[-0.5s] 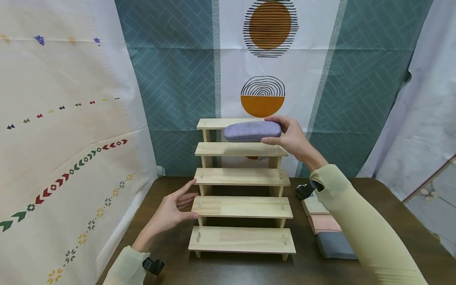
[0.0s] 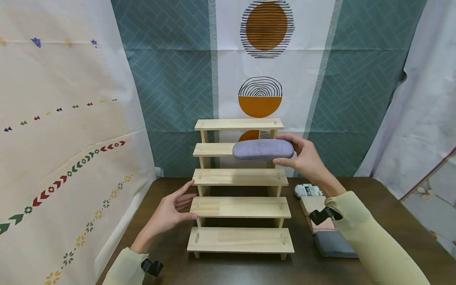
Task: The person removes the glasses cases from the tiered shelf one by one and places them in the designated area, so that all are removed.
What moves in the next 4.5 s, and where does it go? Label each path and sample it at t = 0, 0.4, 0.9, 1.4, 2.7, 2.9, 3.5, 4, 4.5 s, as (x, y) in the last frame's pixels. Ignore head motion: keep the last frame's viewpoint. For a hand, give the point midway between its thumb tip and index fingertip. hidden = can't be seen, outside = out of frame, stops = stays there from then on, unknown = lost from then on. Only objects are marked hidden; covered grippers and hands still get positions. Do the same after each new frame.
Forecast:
purple glasses case: (263, 149) (273, 169) (286, 188) (308, 209) (357, 254) (359, 259) (365, 268) stops
right hand: (274, 149) (283, 168) (298, 188) (320, 209) (368, 251) (371, 256) (377, 263) (374, 265) (372, 266)

